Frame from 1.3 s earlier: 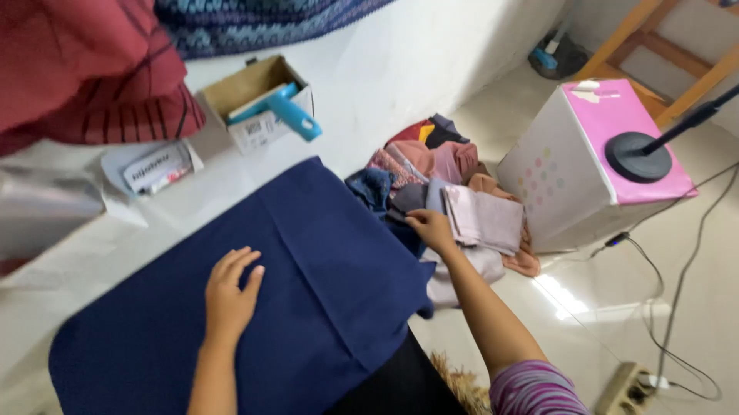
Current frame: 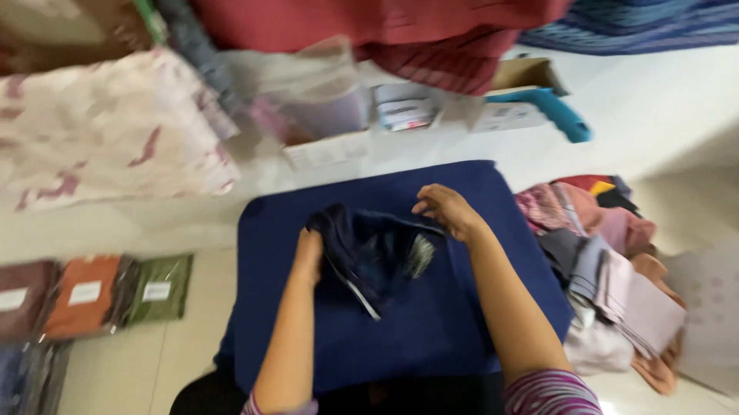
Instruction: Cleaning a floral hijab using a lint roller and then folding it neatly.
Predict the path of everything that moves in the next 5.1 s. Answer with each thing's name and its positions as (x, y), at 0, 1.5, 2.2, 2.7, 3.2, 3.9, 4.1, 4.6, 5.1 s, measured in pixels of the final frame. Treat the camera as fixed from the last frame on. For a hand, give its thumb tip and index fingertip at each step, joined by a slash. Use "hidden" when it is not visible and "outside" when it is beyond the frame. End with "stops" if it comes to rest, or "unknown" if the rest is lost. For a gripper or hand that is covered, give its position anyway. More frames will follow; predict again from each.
navy floral hijab: (372, 254) (348, 259) (377, 250) (366, 269) (416, 260) (330, 276) (418, 308) (417, 305) (432, 302)
left hand: (324, 222)/(330, 217) (282, 236)/(271, 220) (163, 266)/(146, 264) outside (330, 361)/(341, 350) outside outside (465, 388)/(469, 365) (423, 258)/(418, 242)
right hand: (427, 193)/(420, 196) (367, 246)/(363, 245) (546, 171)/(537, 180) (691, 152)/(679, 142) (626, 160)/(606, 157) (488, 152)/(478, 157) (487, 147)/(470, 145) (499, 207)/(494, 194) (532, 198)/(527, 188)

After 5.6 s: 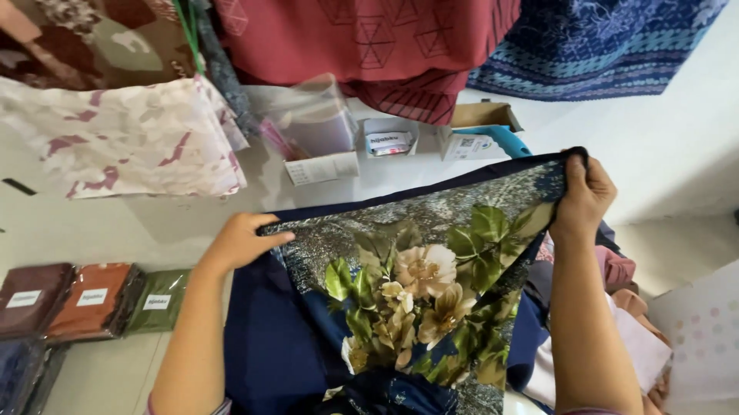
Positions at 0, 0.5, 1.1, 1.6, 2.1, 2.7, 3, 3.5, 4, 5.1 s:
navy floral hijab: (416, 294) (395, 300) (381, 304) (384, 299) (385, 289) (385, 288) (385, 289) (386, 287) (376, 298) (368, 235)
left hand: (289, 240)/(279, 228) (190, 217)/(179, 200) (259, 227)/(246, 213) (287, 240)/(274, 216) (289, 244)/(273, 223) (283, 240)/(278, 231) (282, 237)/(278, 230) (291, 239)/(286, 235) (245, 234)/(234, 224) (109, 102)/(102, 94)
right hand: (573, 161)/(565, 156) (633, 158)/(617, 154) (494, 193)/(496, 194) (321, 234)/(318, 224) (292, 228)/(290, 223) (289, 224)/(287, 221) (290, 226)/(289, 224) (289, 226)/(292, 228) (345, 237)/(347, 223) (604, 29)/(602, 20)

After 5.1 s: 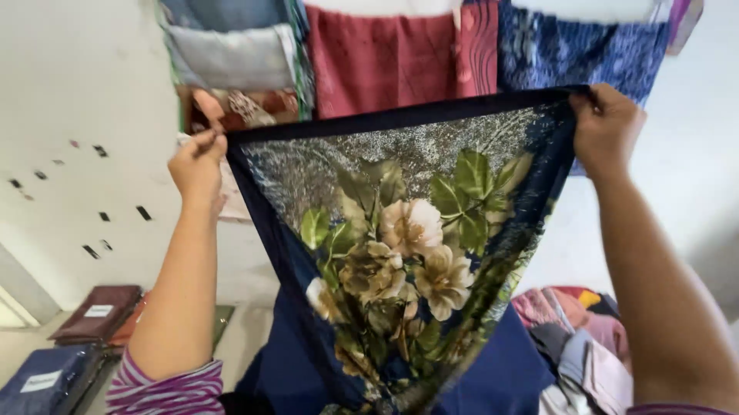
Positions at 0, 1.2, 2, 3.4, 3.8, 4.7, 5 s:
navy floral hijab: (398, 254) (399, 222) (393, 328) (403, 323) (391, 328) (393, 328) (400, 336)
left hand: (220, 142)/(216, 136) (163, 39)/(156, 49) (284, 237)/(279, 238) (347, 265)/(342, 245) (253, 379)/(250, 389) (274, 402)/(264, 406) (267, 411)/(257, 400)
right hand: (585, 100)/(582, 94) (647, 69)/(640, 69) (505, 242)/(508, 243) (501, 262)/(516, 251) (534, 379)/(540, 404) (550, 382)/(536, 378) (588, 381)/(582, 382)

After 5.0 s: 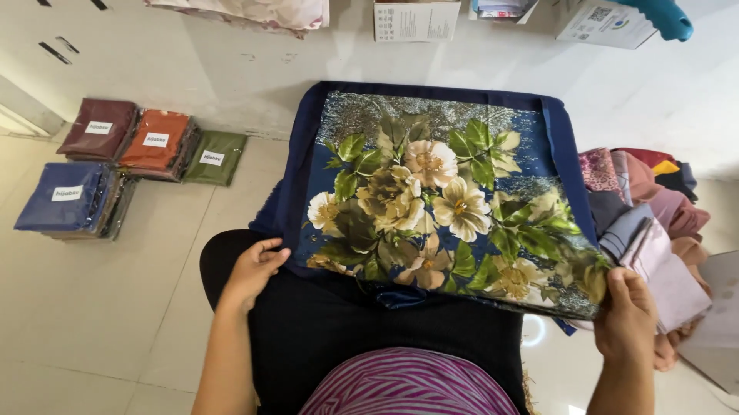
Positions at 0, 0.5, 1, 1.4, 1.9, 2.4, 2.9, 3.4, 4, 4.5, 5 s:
blue-handled lint roller: (658, 12) (658, 12) (658, 12) (658, 12) (658, 12) (658, 12) outside (325, 194) (568, 231) (404, 172) (491, 176)
left hand: (285, 254)/(275, 242) (276, 253)/(281, 255) (373, 191)/(369, 171) (369, 183)/(360, 156) (373, 156)/(361, 132) (376, 152)/(362, 127) (317, 153)/(307, 131) (281, 170)/(289, 155) (342, 196)/(328, 170) (339, 168)/(329, 142) (334, 169)/(329, 147)
right hand: (619, 273)/(613, 272) (585, 282)/(591, 269) (412, 214)/(416, 194) (539, 209)/(557, 185) (455, 169)/(461, 140) outside (689, 55)/(702, 11) (352, 203)/(340, 190) (595, 254)/(588, 235) (424, 181)/(437, 174) (513, 173)/(522, 192)

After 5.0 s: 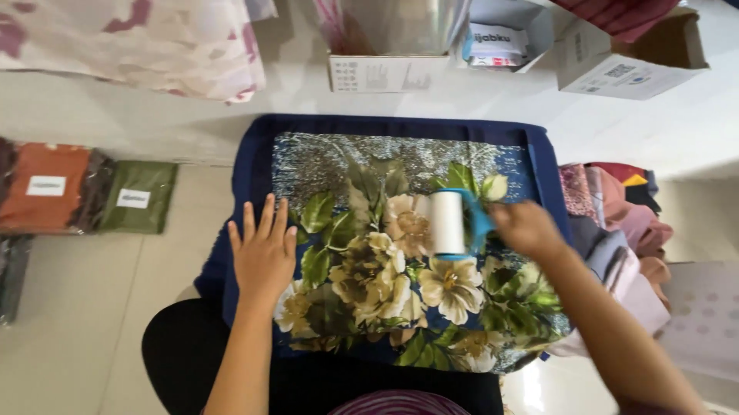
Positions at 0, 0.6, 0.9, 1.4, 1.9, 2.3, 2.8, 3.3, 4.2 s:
blue-handled lint roller: (466, 222) (459, 217) (354, 185) (555, 199) (344, 162) (462, 158) (571, 178) (535, 237) (540, 257)
left hand: (294, 230)/(285, 202) (309, 201)/(292, 172) (301, 177)/(292, 153) (309, 180)/(298, 154) (304, 182)/(292, 157) (308, 186)/(294, 158) (305, 187)/(292, 159) stops
right hand: (490, 219)/(498, 234) (486, 213)/(486, 213) (374, 157)/(394, 187) (591, 182)/(591, 204) (368, 140)/(388, 171) (488, 144)/(499, 173) (606, 183)/(595, 193) (541, 261)/(545, 246) (552, 282)/(555, 265)

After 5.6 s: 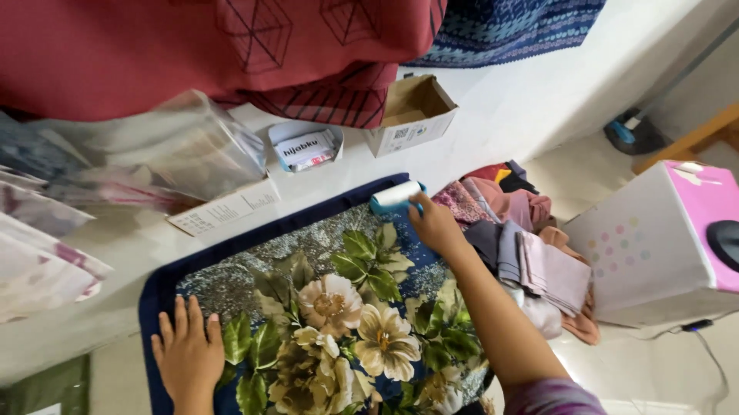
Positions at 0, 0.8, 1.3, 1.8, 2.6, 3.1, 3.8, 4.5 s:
navy floral hijab: (329, 323) (329, 323) (329, 323) (338, 323) (342, 319) (340, 337) (305, 312) (311, 313)
blue-handled lint roller: (402, 203) (423, 100) (441, 114) stops
left hand: (214, 319)/(190, 302) (208, 313)/(184, 297) (119, 383)/(115, 366) outside outside outside (120, 279)/(122, 283) (159, 282)/(150, 283)
right hand: (413, 212)/(413, 199) (442, 111)/(431, 86) (523, 179)/(513, 172) (511, 343)/(513, 347) (513, 347)/(510, 344) (532, 332)/(527, 333) (438, 162)/(444, 156) (405, 186)/(412, 179)

